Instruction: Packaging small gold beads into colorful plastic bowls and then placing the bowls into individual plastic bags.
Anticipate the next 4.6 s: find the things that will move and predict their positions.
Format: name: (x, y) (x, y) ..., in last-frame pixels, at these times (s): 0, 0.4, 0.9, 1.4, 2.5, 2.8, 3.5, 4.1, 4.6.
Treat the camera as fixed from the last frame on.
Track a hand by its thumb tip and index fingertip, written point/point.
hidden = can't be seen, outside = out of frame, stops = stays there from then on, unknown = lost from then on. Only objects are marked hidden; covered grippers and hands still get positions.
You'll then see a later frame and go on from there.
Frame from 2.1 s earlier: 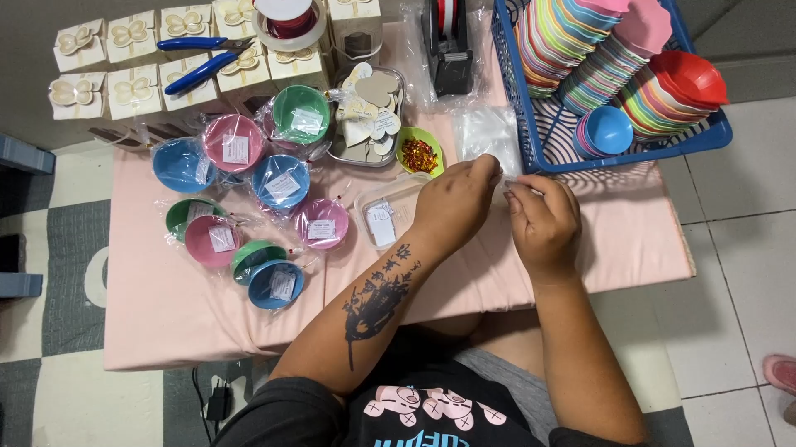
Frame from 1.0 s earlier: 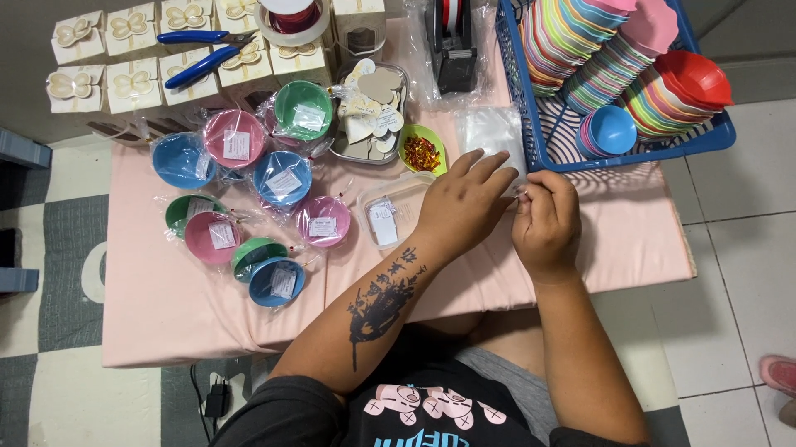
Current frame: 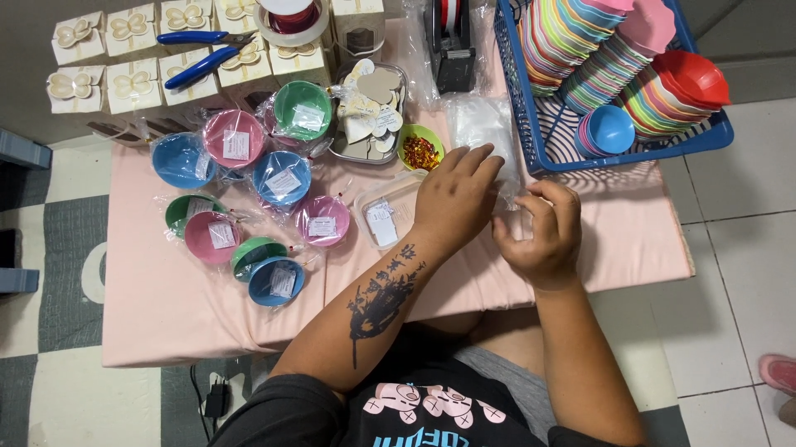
clear plastic bag: (505, 189) (508, 193) (570, 212) (549, 185) (453, 151) (435, 189) (415, 171) stops
left hand: (494, 187)/(500, 163) (490, 192)/(496, 165) (495, 188)/(496, 162) (507, 179)/(506, 180) (449, 175)/(431, 181) (421, 164)/(431, 110) (423, 160)/(426, 127) (428, 162)/(428, 133) (429, 162)/(435, 134)
right hand: (498, 210)/(519, 201) (518, 198)/(520, 204) (639, 221)/(629, 217) (559, 197)/(584, 189) (499, 171)/(499, 172) (438, 206)/(423, 201) (448, 232)/(437, 196) (578, 147)/(601, 137) (550, 140)/(566, 143)

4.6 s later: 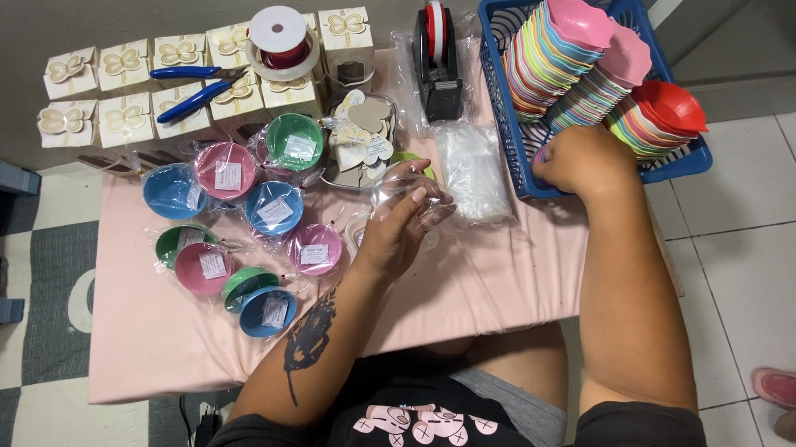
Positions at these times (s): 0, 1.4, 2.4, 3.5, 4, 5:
clear plastic bag: (410, 199) (414, 198) (386, 183) (422, 178) stops
small blue plastic bowl: hidden (548, 166) (473, 184) (427, 177) (407, 183) (409, 178)
left hand: (421, 191)/(426, 162) (426, 193)/(430, 164) (378, 171)/(375, 142) (404, 177)/(375, 137) (416, 179)/(398, 141) (397, 176)/(391, 143)
right hand: (538, 166)/(554, 168) (568, 150)/(566, 147) (504, 170)/(502, 164) (462, 166)/(462, 168) (453, 177)/(439, 180) (447, 174)/(455, 178)

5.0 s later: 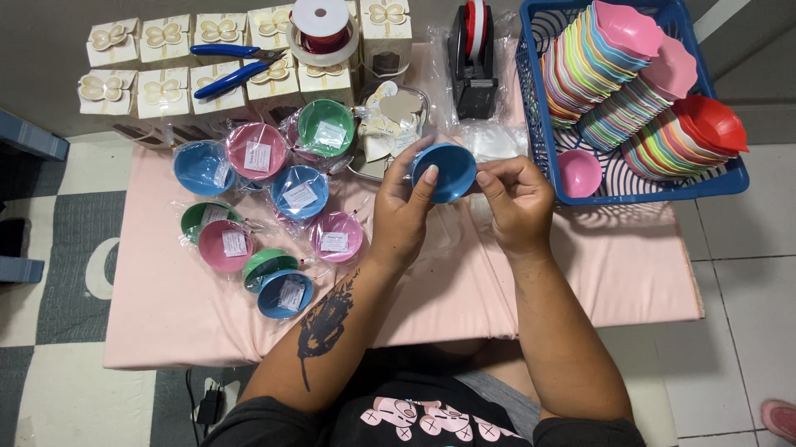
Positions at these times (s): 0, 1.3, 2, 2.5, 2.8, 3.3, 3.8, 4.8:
clear plastic bag: (450, 174) (391, 166) (358, 166) (366, 167) (364, 165) (366, 161) (395, 167) (414, 179)
small blue plastic bowl: (443, 173) (376, 163) (342, 162) (352, 164) (350, 162) (350, 156) (377, 160) (407, 172)
small white paper label: hidden hidden hidden hidden hidden (418, 217) (421, 193) (406, 189)
left hand: (429, 170)/(424, 137) (396, 171)/(364, 128) (370, 171)/(323, 131) (380, 175)/(335, 131) (378, 171)/(334, 132) (343, 157)/(354, 127) (340, 167)/(383, 132) (390, 163)/(408, 148)
right hand: (478, 172)/(485, 177) (472, 172)/(464, 162) (406, 241)/(410, 231) (407, 247)/(414, 231) (401, 246)/(409, 234) (422, 214)/(415, 213) (443, 189)/(438, 194) (420, 192)/(410, 186)

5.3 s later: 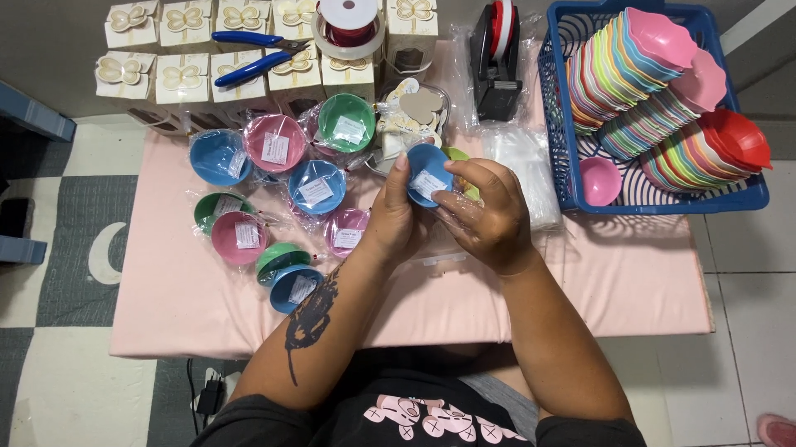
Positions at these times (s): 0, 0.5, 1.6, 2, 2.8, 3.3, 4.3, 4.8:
clear plastic bag: (435, 181) (438, 181) (446, 166) (455, 176) (468, 171) (464, 166) stops
small blue plastic bowl: (428, 175) (430, 176) (439, 165) (452, 177) (466, 171) (460, 165) stops
small white paper label: (428, 185) (424, 179) (438, 161) (449, 171) (461, 168) stops
left hand: (404, 156)/(431, 155) (402, 154)/(436, 155) (421, 163)/(416, 135) (444, 192)/(436, 134) (455, 196)/(439, 137) (451, 183)/(432, 135) (439, 173)/(426, 135) (455, 191)/(432, 132)
right hand: (434, 201)/(433, 198) (439, 198)/(427, 186) (481, 167)/(488, 162) (479, 165)/(479, 166) (509, 151)/(497, 153) (487, 164)/(491, 154) (505, 157)/(488, 158) (513, 153)/(495, 153)

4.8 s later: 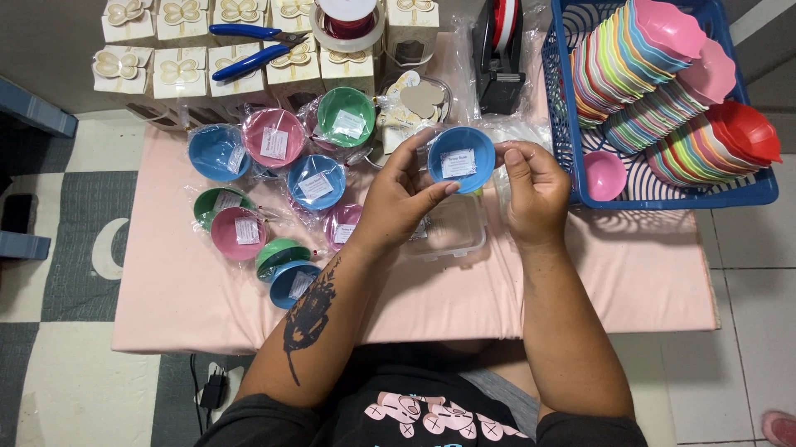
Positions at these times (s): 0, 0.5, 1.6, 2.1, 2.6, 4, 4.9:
clear plastic bag: (465, 160) (471, 170) (462, 169) (458, 165) (457, 185) (409, 175) (451, 193)
small blue plastic bowl: (460, 159) (466, 170) (456, 169) (448, 163) (442, 190) (399, 171) (435, 203)
small white paper label: (458, 163) (460, 170) (458, 180) (454, 169) hidden hidden hidden
left hand: (456, 186)/(433, 126) (472, 209)/(411, 109) (468, 205)/(443, 128) (454, 195)/(438, 128) (464, 203)/(458, 161) (370, 147)/(410, 139) (436, 165)/(449, 184)
right hand: (516, 147)/(498, 148) (512, 149)/(500, 147) (512, 161)/(502, 156) (500, 159)/(495, 161) (484, 176)/(486, 175) (434, 224)/(422, 195) (490, 193)/(494, 141)

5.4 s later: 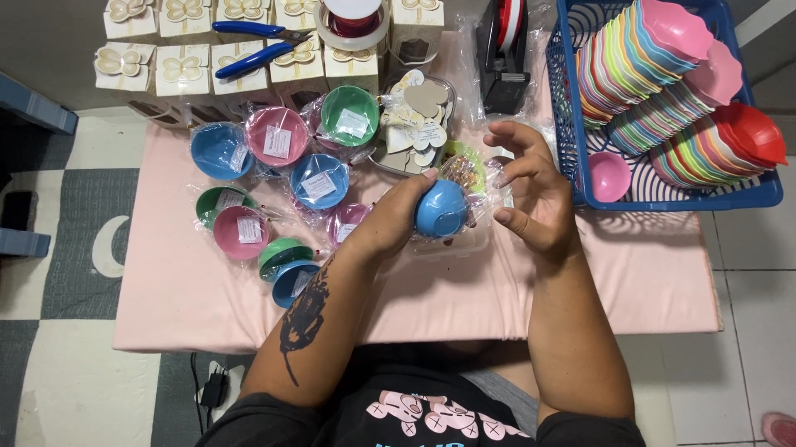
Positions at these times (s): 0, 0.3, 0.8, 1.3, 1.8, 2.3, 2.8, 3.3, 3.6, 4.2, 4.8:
clear plastic bag: (458, 199) (460, 209) (445, 186) (405, 167) (419, 172) (444, 179) (449, 187) (450, 188) (456, 186) (437, 180) (451, 186)
small blue plastic bowl: (440, 209) (443, 218) (436, 195) (400, 167) (414, 173) (439, 183) (442, 194) (442, 197) (444, 198) (430, 190) (440, 193)
left hand: (453, 175)/(465, 206) (456, 181)/(465, 220) (442, 160)/(464, 205) (369, 152)/(413, 139) (389, 163)/(418, 139) (427, 176)/(453, 157) (467, 204)/(458, 163) (460, 206)/(464, 173) (464, 206)/(464, 176) (454, 190)/(454, 151) (460, 196)/(455, 170)
right hand: (491, 214)/(501, 185) (476, 232)/(471, 213) (499, 175)/(507, 163) (415, 221)/(411, 187) (429, 212)/(438, 169) (449, 204)/(461, 157) (466, 181)/(489, 138) (462, 183)/(487, 150) (466, 186)/(498, 157) (458, 185)/(469, 168) (472, 171)/(473, 168)

